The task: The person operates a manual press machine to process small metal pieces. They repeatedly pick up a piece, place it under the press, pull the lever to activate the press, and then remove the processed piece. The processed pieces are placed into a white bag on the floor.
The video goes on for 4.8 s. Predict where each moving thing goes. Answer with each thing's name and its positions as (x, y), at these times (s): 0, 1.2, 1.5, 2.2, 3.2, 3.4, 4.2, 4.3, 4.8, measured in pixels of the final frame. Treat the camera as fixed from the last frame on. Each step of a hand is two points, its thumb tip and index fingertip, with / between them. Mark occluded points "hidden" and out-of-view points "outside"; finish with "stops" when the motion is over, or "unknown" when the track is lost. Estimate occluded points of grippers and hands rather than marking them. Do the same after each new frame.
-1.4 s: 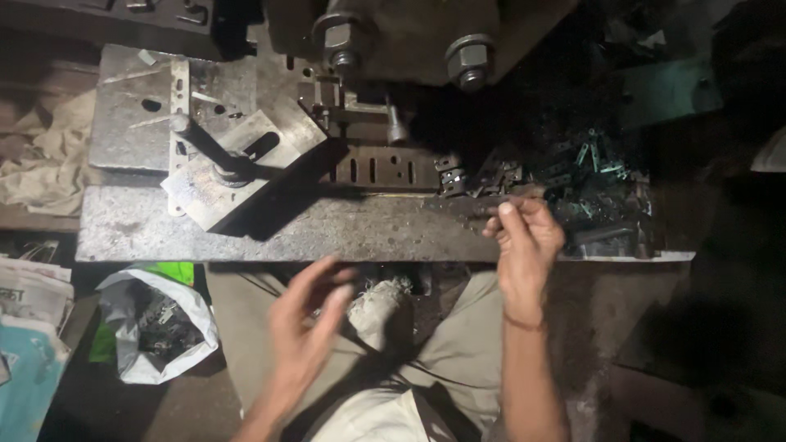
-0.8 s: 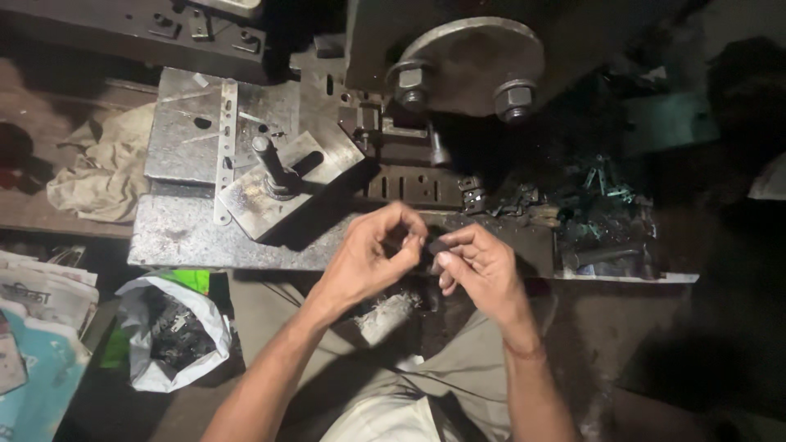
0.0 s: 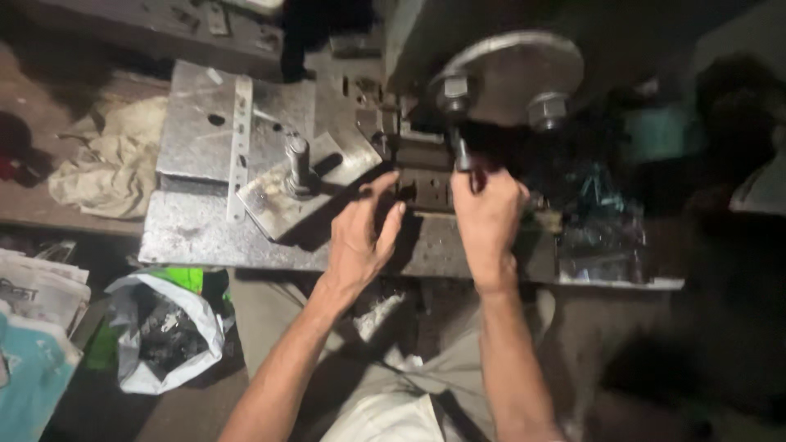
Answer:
small perforated metal strip: (473, 176) (453, 179) (466, 200) (453, 187) (417, 134) stops
left hand: (403, 206)/(395, 174) (394, 204)/(388, 178) (395, 191)/(412, 136) (360, 265)/(372, 229) (402, 193)/(414, 133) (392, 185)/(404, 123) (400, 223)/(410, 188) (392, 237)/(401, 210) (381, 257)/(380, 223)
right hand: (461, 157)/(470, 169) (458, 202)/(471, 185) (481, 220)/(484, 210) (464, 193)/(479, 189) (429, 132)/(443, 142) (435, 142)/(446, 143) (523, 227)/(534, 217) (511, 234)/(521, 218) (496, 225)/(502, 215)

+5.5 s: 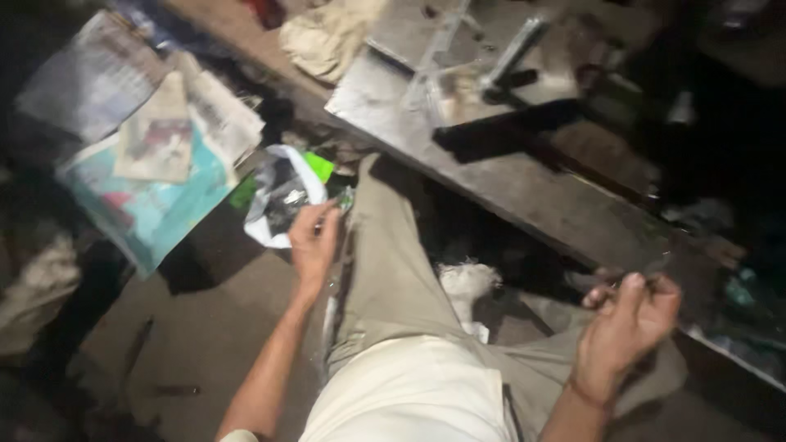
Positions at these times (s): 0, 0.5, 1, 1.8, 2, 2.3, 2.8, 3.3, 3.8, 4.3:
small perforated metal strip: (629, 282) (518, 245) (635, 196) (676, 171) (644, 112) (636, 131) (632, 126) (638, 201) (647, 190) (621, 187)
left hand: (336, 214)/(334, 203) (390, 224)/(390, 206) (563, 201)/(577, 162) (565, 189)/(590, 149) (569, 183)/(593, 139) (562, 157)/(593, 105) (574, 138)/(615, 89) (560, 163)/(590, 137) (560, 156)/(589, 132) (599, 177)/(600, 153)
right hand: (632, 277)/(643, 273) (513, 267)/(515, 254) (607, 226)/(632, 210) (676, 190)/(676, 185) (648, 143)/(641, 162) (653, 162)/(651, 172) (638, 148)/(630, 162) (657, 223)/(658, 212) (664, 213)/(683, 210) (628, 205)/(647, 193)

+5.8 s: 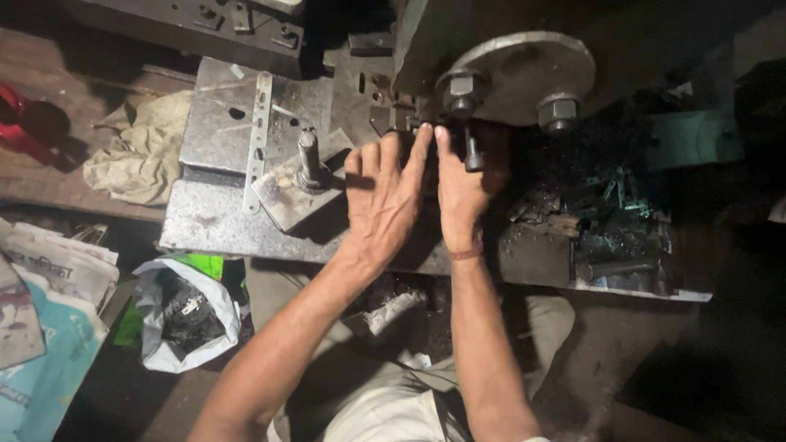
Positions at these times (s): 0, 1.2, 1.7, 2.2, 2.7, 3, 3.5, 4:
rusty perforated metal strip: hidden (541, 213) (477, 250) (450, 276) (473, 271) (468, 273) (490, 238) (472, 174)
left hand: (409, 168)/(421, 120) (407, 234)/(416, 215) (466, 254)/(467, 236) (441, 271)/(445, 250) (406, 231)/(413, 212) (207, 337)/(200, 324) (242, 312)/(224, 295) (333, 245)/(338, 234)
right hand: (439, 128)/(463, 124) (543, 227)/(548, 216) (508, 260)/(504, 258) (458, 287)/(460, 263) (474, 280)/(478, 265) (466, 278)/(468, 264) (487, 262)/(495, 244) (465, 167)/(467, 172)

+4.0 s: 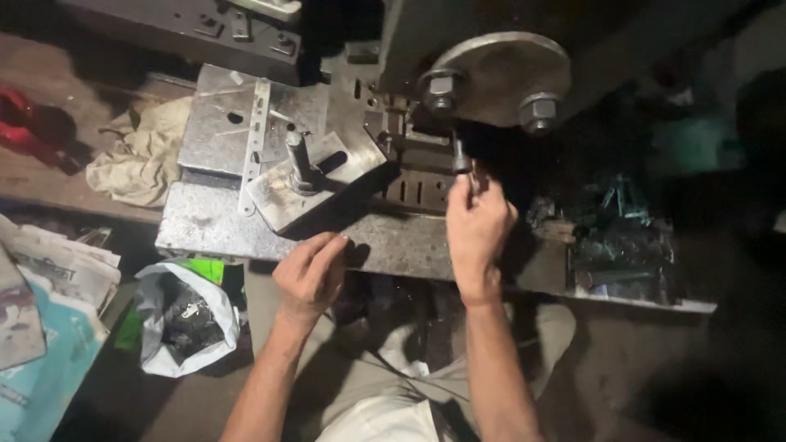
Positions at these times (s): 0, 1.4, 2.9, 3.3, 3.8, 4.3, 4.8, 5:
rusty perforated metal strip: (472, 176) (485, 164) (426, 133) (423, 133) (419, 134) (423, 127) stops
left hand: (335, 243)/(340, 232) (344, 252)/(342, 238) (408, 206)/(417, 166) (405, 194)/(420, 143) (390, 196)/(411, 138) (389, 214)/(411, 179) (391, 253)/(397, 222) (366, 282)/(386, 248)
right hand: (465, 169)/(466, 174) (495, 161)/(499, 176) (466, 155)/(473, 144) (448, 149)/(461, 144) (441, 134)/(472, 126) (515, 223)/(525, 212) (486, 247)/(492, 234) (485, 253)/(495, 242)

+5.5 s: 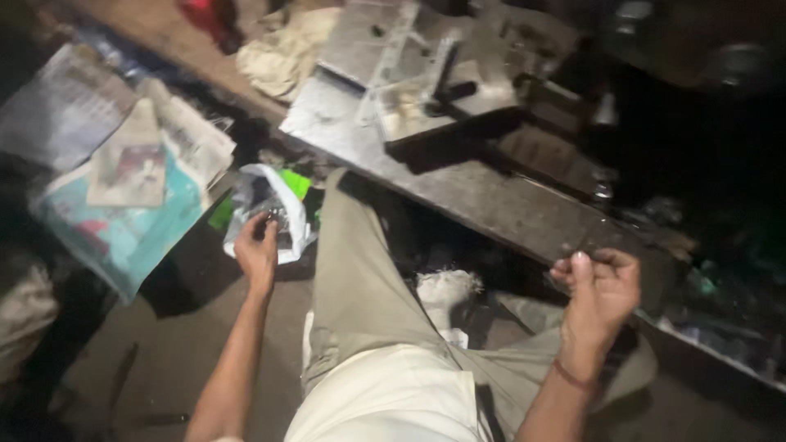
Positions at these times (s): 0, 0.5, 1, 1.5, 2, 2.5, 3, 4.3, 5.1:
rusty perforated metal strip: (588, 89) (588, 89) (588, 89) (588, 89) (588, 89) (534, 77) (512, 89) stops
small perforated metal strip: (582, 255) (572, 253) (659, 132) (629, 124) (624, 129) (632, 132) (591, 110) (566, 183) (592, 94)
left hand: (274, 223)/(264, 211) (379, 216)/(386, 195) (494, 179)/(514, 152) (493, 180)/(509, 151) (487, 185)/(505, 152) (486, 187)/(505, 155) (492, 182)/(503, 150) (554, 189)/(557, 177) (543, 180)/(555, 142)
right hand: (576, 256)/(594, 249) (559, 249)/(570, 240) (642, 140)/(644, 147) (612, 127)/(608, 151) (605, 136)/(601, 150) (624, 129)/(631, 131) (581, 143)/(584, 140) (577, 226)/(599, 209) (630, 139)/(678, 139)

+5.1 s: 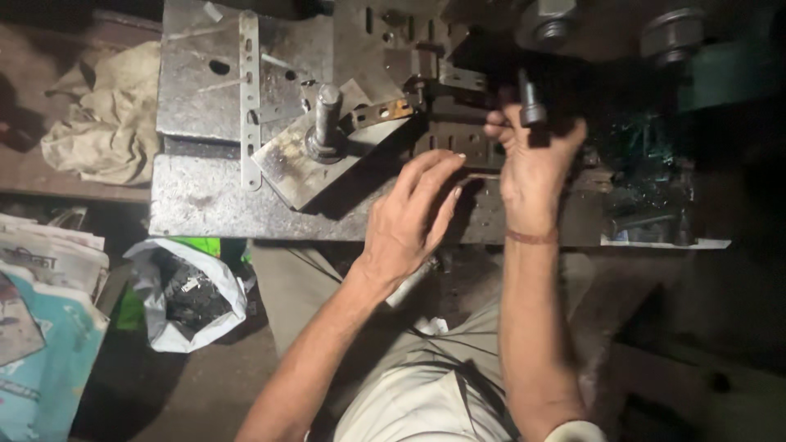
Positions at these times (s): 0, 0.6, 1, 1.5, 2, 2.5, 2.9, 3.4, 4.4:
rusty perforated metal strip: (382, 113) (382, 113) (382, 113) (382, 113) (385, 101) (333, 248) hidden hidden hidden
small perforated metal strip: (464, 80) (474, 83) (474, 84) stops
small perforated metal strip: hidden hidden hidden hidden hidden (528, 151) (553, 137) (563, 151) (541, 112)
left hand: (457, 194)/(456, 157) (447, 168)/(477, 106) (443, 166)/(470, 101) (440, 163)/(466, 102) (379, 153)/(404, 98) (358, 263)/(375, 243) (310, 287)/(312, 268) (470, 260)/(463, 225) (442, 190)/(433, 158)
right hand: (510, 105)/(548, 90) (483, 80)/(497, 95) (485, 86)/(496, 98) (516, 120)/(560, 103) (552, 175)/(569, 156) (535, 158)/(536, 156) (554, 143)/(557, 134) (597, 171)/(590, 167) (535, 124)/(540, 125)

